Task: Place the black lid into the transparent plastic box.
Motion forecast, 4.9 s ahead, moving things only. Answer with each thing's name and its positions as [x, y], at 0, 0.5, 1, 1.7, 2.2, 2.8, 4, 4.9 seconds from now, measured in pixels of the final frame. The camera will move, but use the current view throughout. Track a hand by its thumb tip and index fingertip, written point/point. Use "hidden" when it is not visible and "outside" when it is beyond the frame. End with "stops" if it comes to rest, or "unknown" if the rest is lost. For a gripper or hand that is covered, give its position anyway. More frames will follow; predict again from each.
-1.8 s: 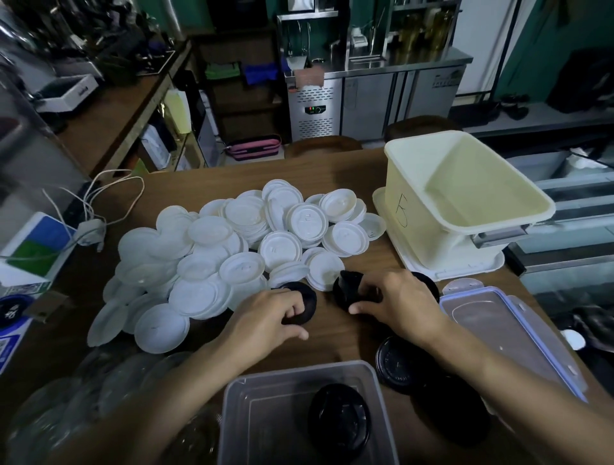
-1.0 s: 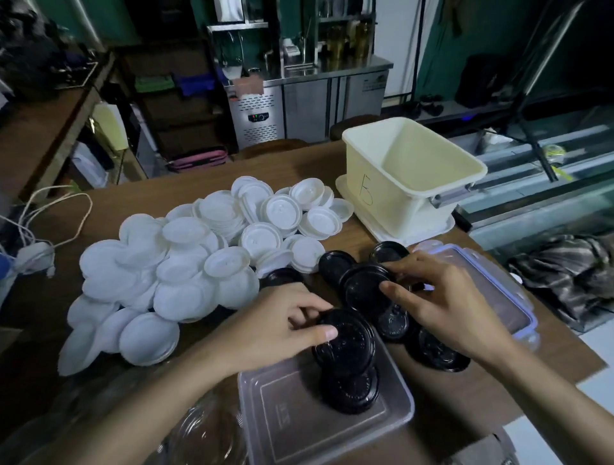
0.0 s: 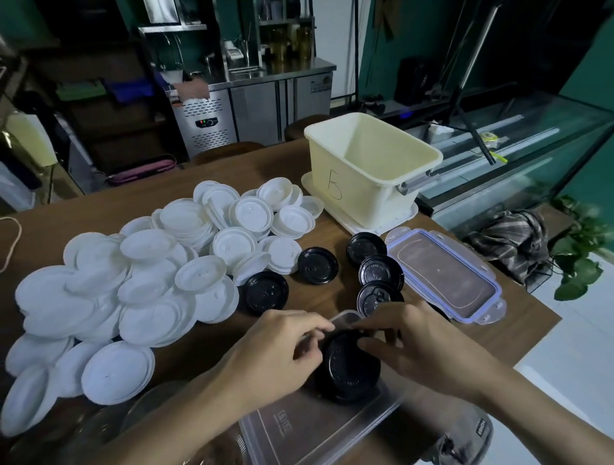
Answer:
black cup lid: [265, 292] [265, 292] [265, 292] [265, 292] [265, 292] [268, 288] [323, 330] hidden
black cup lid: [318, 265] [318, 265] [318, 265] [318, 265] [318, 265] [317, 264] [347, 268] [346, 363]
left hand: [318, 338]/[336, 323] [353, 384]/[345, 320] [355, 386]/[346, 321] [355, 390]/[337, 347] [356, 392]/[340, 335] [279, 319]/[282, 303] [308, 319]/[323, 293] [347, 379]/[338, 320]
right hand: [360, 343]/[346, 327] [359, 369]/[336, 321] [363, 387]/[331, 328] [361, 382]/[330, 337] [363, 378]/[339, 324] [321, 283]/[319, 268] [364, 266]/[359, 251] [355, 341]/[341, 327]

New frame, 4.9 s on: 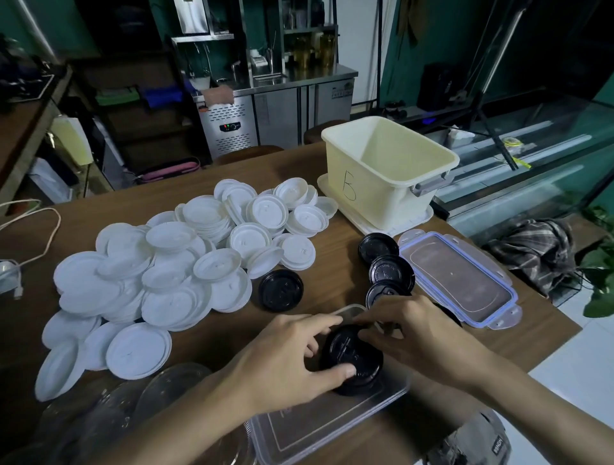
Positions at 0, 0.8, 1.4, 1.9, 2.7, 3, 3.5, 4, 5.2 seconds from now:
black cup lid: [280, 290] [280, 290] [280, 290] [280, 290] [296, 288] [296, 285] [313, 277] [348, 341] hidden
black cup lid: [388, 298] [388, 298] [388, 298] [388, 298] [378, 294] [375, 281] [369, 258] [376, 291] [356, 349]
left hand: [351, 368]/[345, 313] [351, 358]/[348, 313] [351, 356]/[347, 311] [289, 303]/[297, 287] [299, 308]/[303, 290] [302, 302]/[307, 286] [306, 285]/[315, 259] [337, 328]/[339, 315] [347, 351]/[344, 308]
right hand: [361, 335]/[348, 320] [364, 369]/[340, 318] [364, 378]/[333, 314] [349, 289]/[342, 276] [385, 327]/[388, 318] [384, 309]/[389, 303] [378, 280]/[383, 267] [395, 282]/[382, 264] [362, 334]/[348, 308]

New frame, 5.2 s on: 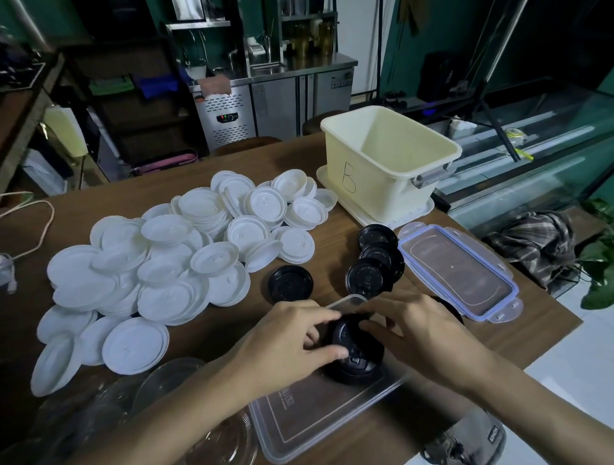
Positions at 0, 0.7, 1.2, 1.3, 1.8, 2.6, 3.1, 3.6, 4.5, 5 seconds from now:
black cup lid: [290, 285] [290, 285] [290, 285] [290, 285] [290, 285] [290, 283] [294, 267] [343, 323] hidden hidden
black cup lid: [367, 278] [367, 278] [367, 278] [367, 278] [367, 278] [362, 277] [365, 256] [370, 266] [369, 337] [360, 345]
left hand: [347, 346]/[344, 303] [338, 330]/[344, 308] [355, 372]/[345, 308] [354, 373]/[344, 309] [354, 368]/[341, 317] [285, 305]/[290, 301] [293, 289]/[290, 282] [327, 313]/[343, 289] [330, 329]/[343, 314] [358, 360]/[350, 309]
right hand: [362, 328]/[348, 302] [362, 373]/[338, 307] [362, 377]/[339, 312] [364, 378]/[340, 312] [368, 379]/[351, 314] [368, 301]/[368, 298] [372, 270]/[372, 261] [389, 251]/[369, 232] [374, 315]/[354, 302] [367, 363]/[350, 307]

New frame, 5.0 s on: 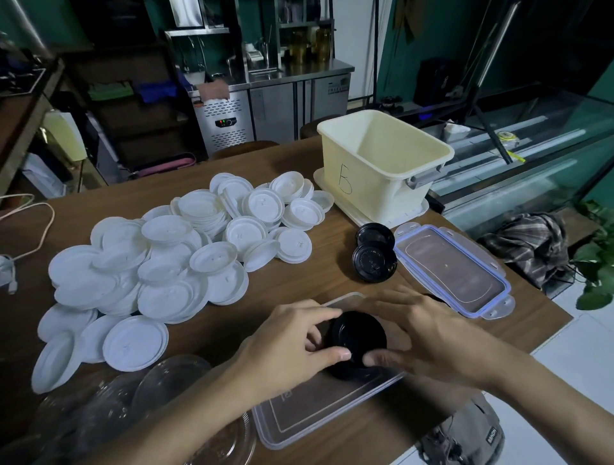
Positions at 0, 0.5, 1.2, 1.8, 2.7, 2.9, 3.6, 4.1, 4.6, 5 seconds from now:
black cup lid: [356, 340] [352, 342] [335, 321] [338, 319] [338, 319] [338, 319] [338, 319] [338, 319] hidden hidden
black cup lid: [374, 262] [374, 262] [374, 262] [374, 262] [376, 260] [373, 257] [371, 234] [337, 241] [341, 293] hidden
black cup lid: [431, 312] [431, 312] [431, 312] [431, 312] [435, 322] [422, 320] [416, 275] [387, 245] [356, 288] [352, 297]
transparent plastic box: [322, 371] [322, 371] [307, 349] [312, 340] stops
left hand: [354, 354]/[346, 306] [349, 351]/[342, 304] [344, 332]/[321, 283] [360, 298]/[334, 281] [378, 274]/[377, 267] [374, 274]/[374, 269] [375, 241]/[373, 238] [332, 242]/[335, 223] [323, 294]/[325, 280] [318, 292]/[326, 283]
right hand: [362, 356]/[346, 302] [367, 372]/[350, 315] [354, 340]/[338, 292] [395, 289]/[369, 263] [454, 342]/[433, 322] [446, 349]/[426, 316] [425, 284]/[424, 272] [402, 242]/[386, 230] [372, 273]/[357, 260] [367, 282]/[352, 269]

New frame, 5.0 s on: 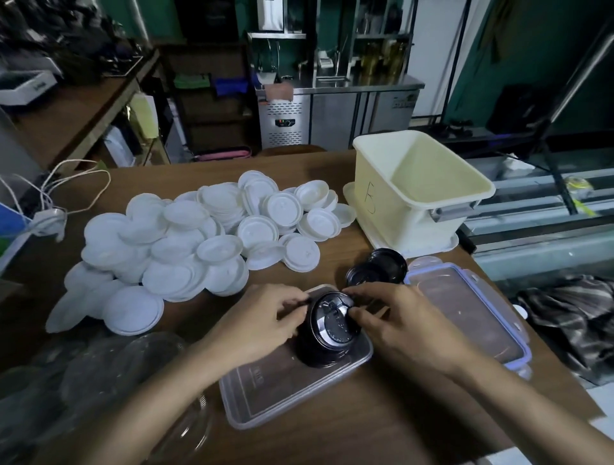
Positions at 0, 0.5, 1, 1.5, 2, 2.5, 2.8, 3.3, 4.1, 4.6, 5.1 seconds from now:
black cup lid: [336, 320] [328, 326] [322, 322] [317, 322] [317, 322] [319, 323] [319, 323] [319, 323] [319, 323] hidden hidden
black cup lid: [365, 279] [365, 279] [365, 279] [365, 279] [365, 279] [365, 279] [365, 279] [367, 272] [320, 238] [316, 314] hidden
black cup lid: [387, 266] [387, 266] [387, 266] [387, 266] [387, 266] [387, 266] [387, 266] [386, 264] [370, 249] [348, 269] [329, 315]
left hand: [303, 307]/[314, 299] [321, 326]/[323, 289] [315, 318]/[318, 293] [309, 316]/[307, 289] [309, 313]/[308, 287] [318, 284]/[321, 283] [353, 276]/[359, 268] [352, 286]/[357, 282] [313, 248]/[317, 237] [304, 301]/[315, 291] [297, 295]/[310, 291]
right hand: [353, 309]/[342, 292] [346, 313]/[337, 296] [339, 316]/[330, 293] [329, 339]/[325, 293] [328, 342]/[321, 295] [363, 301]/[361, 281] [395, 291]/[392, 269] [394, 293]/[390, 284] [374, 261]/[380, 254] [365, 267]/[360, 254] [337, 303]/[335, 292]

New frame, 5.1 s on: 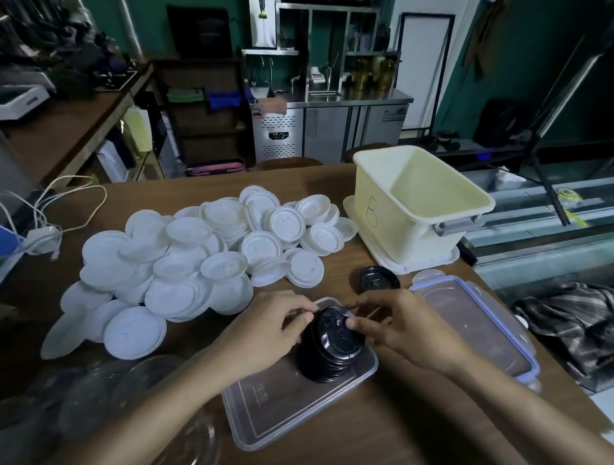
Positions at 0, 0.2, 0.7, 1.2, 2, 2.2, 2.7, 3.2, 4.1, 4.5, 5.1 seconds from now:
black cup lid: [340, 334] [335, 333] [331, 336] [327, 337] [326, 338] [329, 338] [328, 339] [329, 335] [329, 335] hidden hidden
black cup lid: [378, 282] [378, 282] [378, 282] [378, 282] [378, 282] [378, 282] [378, 282] [378, 282] [352, 269] [333, 310] [331, 333]
left hand: [307, 313]/[319, 308] [315, 316]/[321, 308] [320, 328]/[326, 306] [321, 352]/[321, 310] [327, 355]/[325, 308] [326, 352]/[328, 304] [329, 344]/[329, 325] [336, 309]/[337, 301] [320, 282]/[326, 252] [314, 309]/[320, 285] [315, 323]/[320, 308]
right hand: [349, 321]/[346, 309] [343, 322]/[343, 309] [341, 364]/[330, 307] [332, 370]/[325, 307] [331, 370]/[324, 306] [334, 367]/[327, 304] [334, 366]/[326, 304] [363, 301]/[359, 281] [362, 280]/[365, 274] [346, 304]/[338, 285] [341, 346]/[331, 304]

